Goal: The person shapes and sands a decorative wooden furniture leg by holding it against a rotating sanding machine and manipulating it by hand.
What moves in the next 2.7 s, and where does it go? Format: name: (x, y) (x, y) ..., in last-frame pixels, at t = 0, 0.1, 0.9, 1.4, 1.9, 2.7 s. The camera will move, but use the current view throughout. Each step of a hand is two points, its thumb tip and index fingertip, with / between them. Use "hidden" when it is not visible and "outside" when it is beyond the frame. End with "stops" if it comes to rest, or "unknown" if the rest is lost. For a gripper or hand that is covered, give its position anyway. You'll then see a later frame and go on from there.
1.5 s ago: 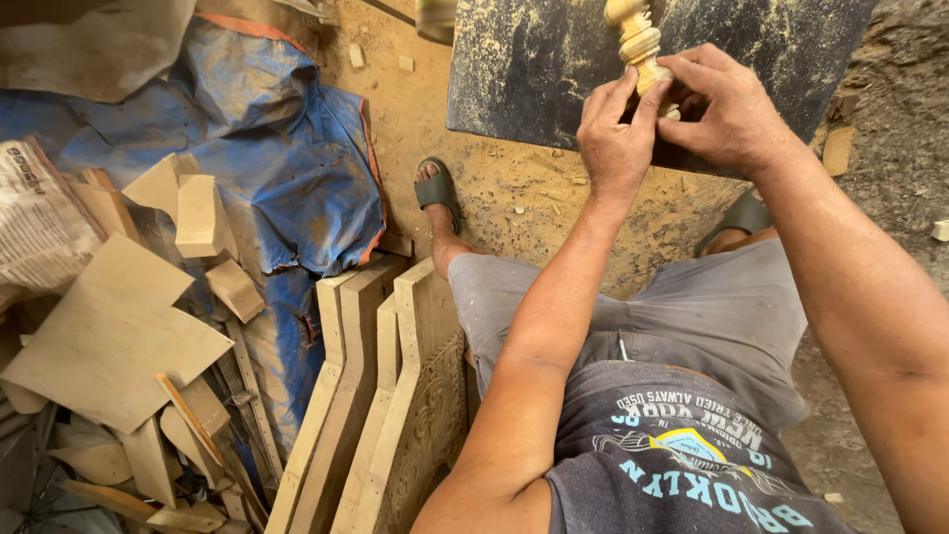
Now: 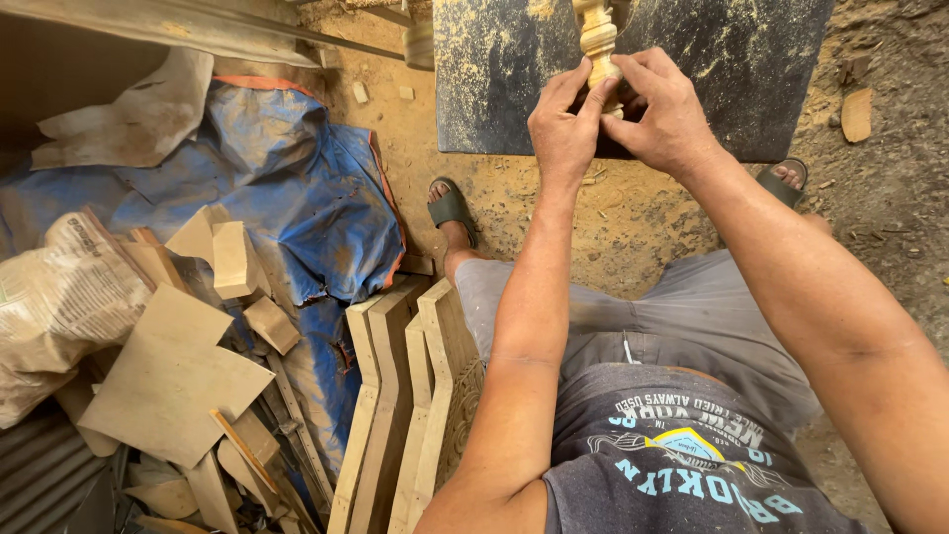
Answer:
carved wooden furniture leg: (595, 22) (599, 20) (599, 35) (653, 76) (639, 37) (634, 32)
left hand: (610, 83)/(590, 58) (612, 85)/(594, 60) (621, 105)/(601, 85) (597, 103)/(581, 64) (581, 55)/(569, 28) (579, 46)/(569, 22)
right hand: (605, 111)/(611, 58) (601, 111)/(613, 58) (617, 124)/(626, 73) (683, 103)/(697, 50) (684, 55)/(695, 36) (680, 47)/(688, 31)

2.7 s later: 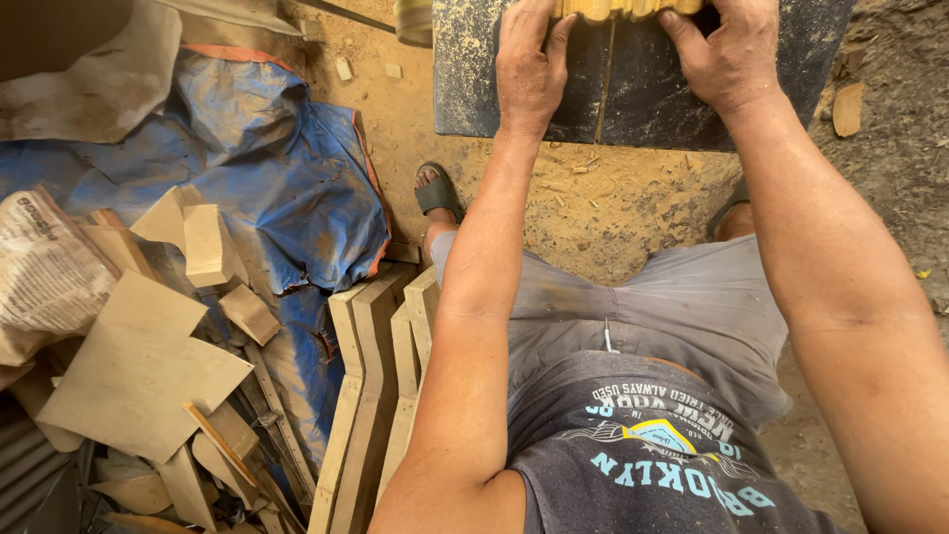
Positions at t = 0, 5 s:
carved wooden furniture leg: (629, 6) outside
left hand: (572, 21)/outside (622, 17)/outside

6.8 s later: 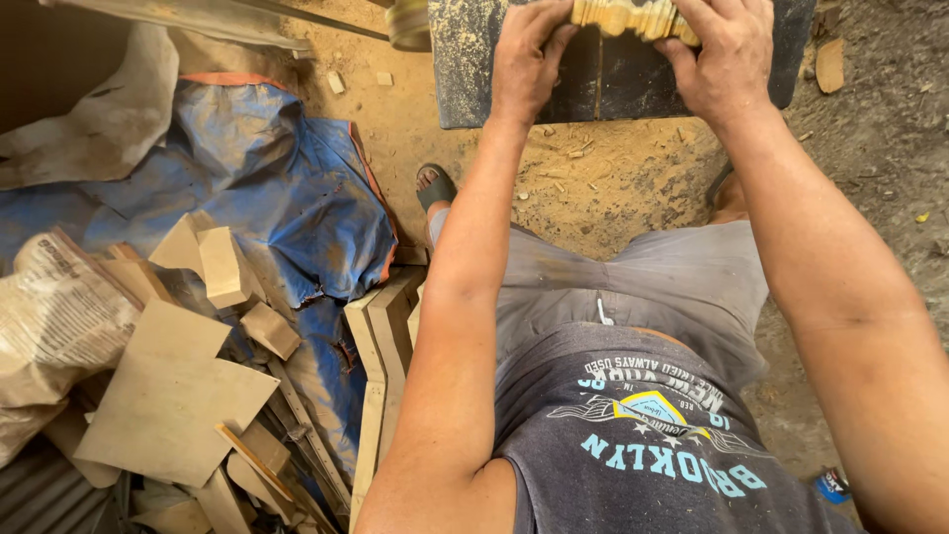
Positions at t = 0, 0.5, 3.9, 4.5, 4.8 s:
carved wooden furniture leg: (638, 16) (629, 5) (618, 5) (569, 33) (564, 26)
left hand: (573, 29)/(570, 7) (560, 9)/outside (558, 15)/(552, 2) (580, 84)/(571, 62) (585, 76)/(569, 56)
right hand: (679, 51)/(682, 17) (662, 31)/(673, 10) (659, 10)/(664, 4) (586, 108)/(602, 48) (584, 88)/(605, 42)

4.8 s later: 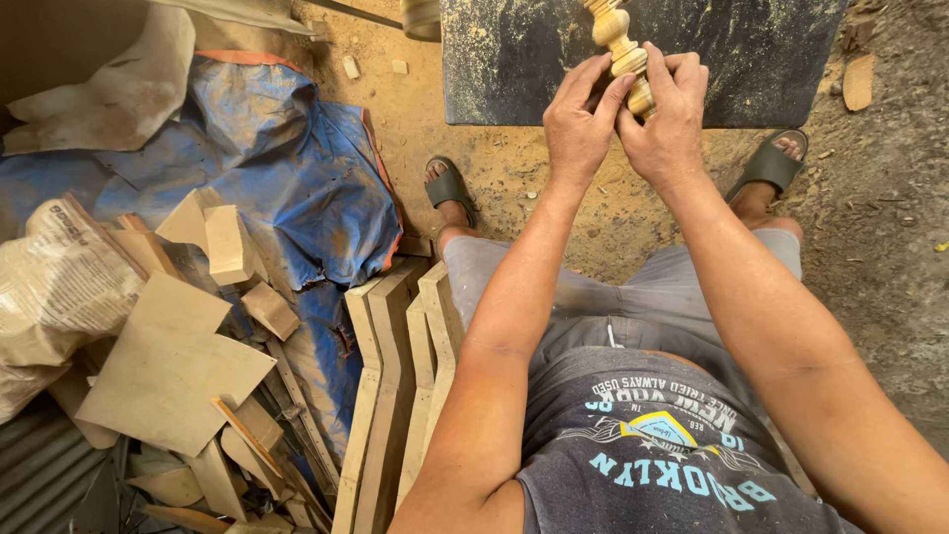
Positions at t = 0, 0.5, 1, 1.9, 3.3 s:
carved wooden furniture leg: (612, 30) (614, 22) (611, 19) (614, 14) (634, 14)
left hand: (628, 82)/(614, 59) (627, 72)/(612, 49) (625, 68)/(611, 45) (624, 68)/(613, 47) (630, 67)/(623, 43)

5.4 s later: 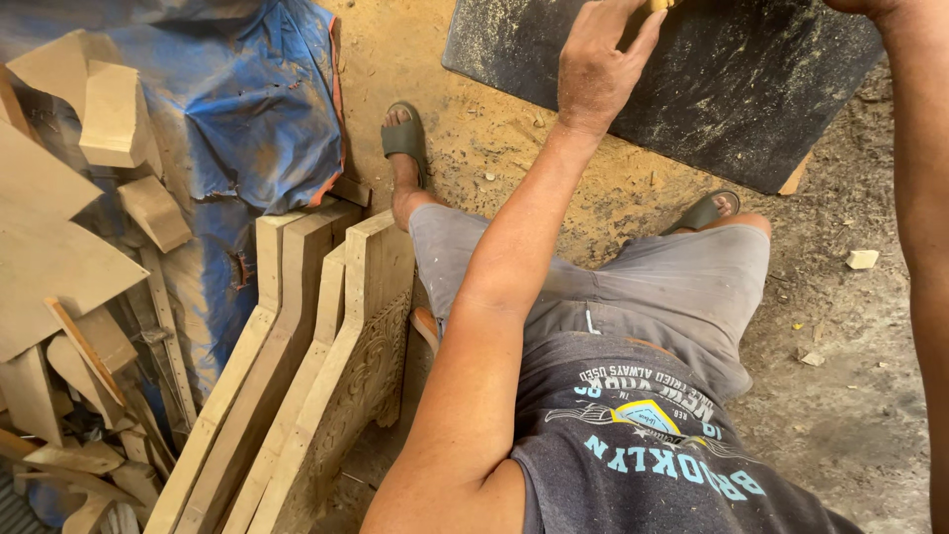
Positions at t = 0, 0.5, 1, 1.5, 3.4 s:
carved wooden furniture leg: (661, 4) outside outside outside (727, 1)
left hand: (660, 20)/outside (662, 14)/outside (645, 16)/outside (648, 5)/outside (648, 19)/outside

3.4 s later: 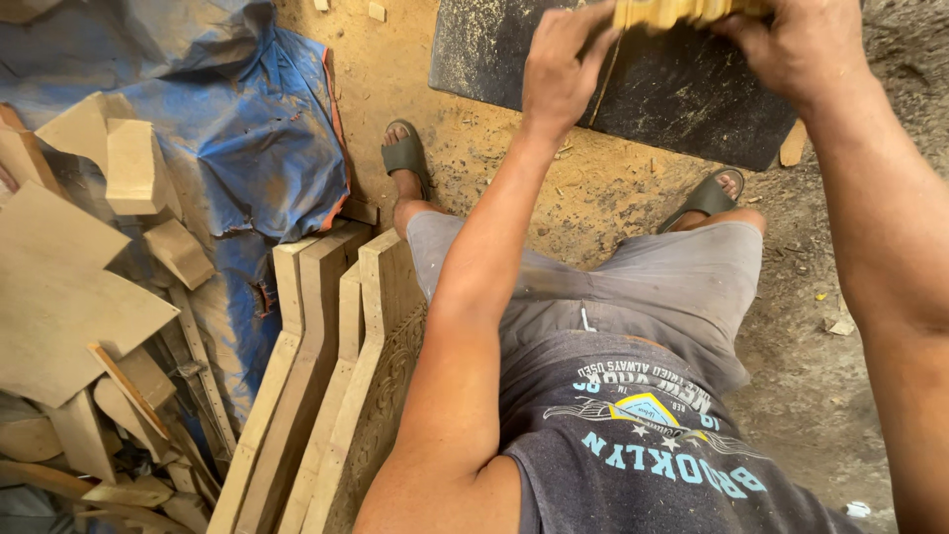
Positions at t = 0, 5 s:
carved wooden furniture leg: (685, 10) (715, 8)
left hand: (614, 34)/(609, 13) (624, 30)/(627, 2)
right hand: (722, 26)/(728, 6) (772, 33)/outside

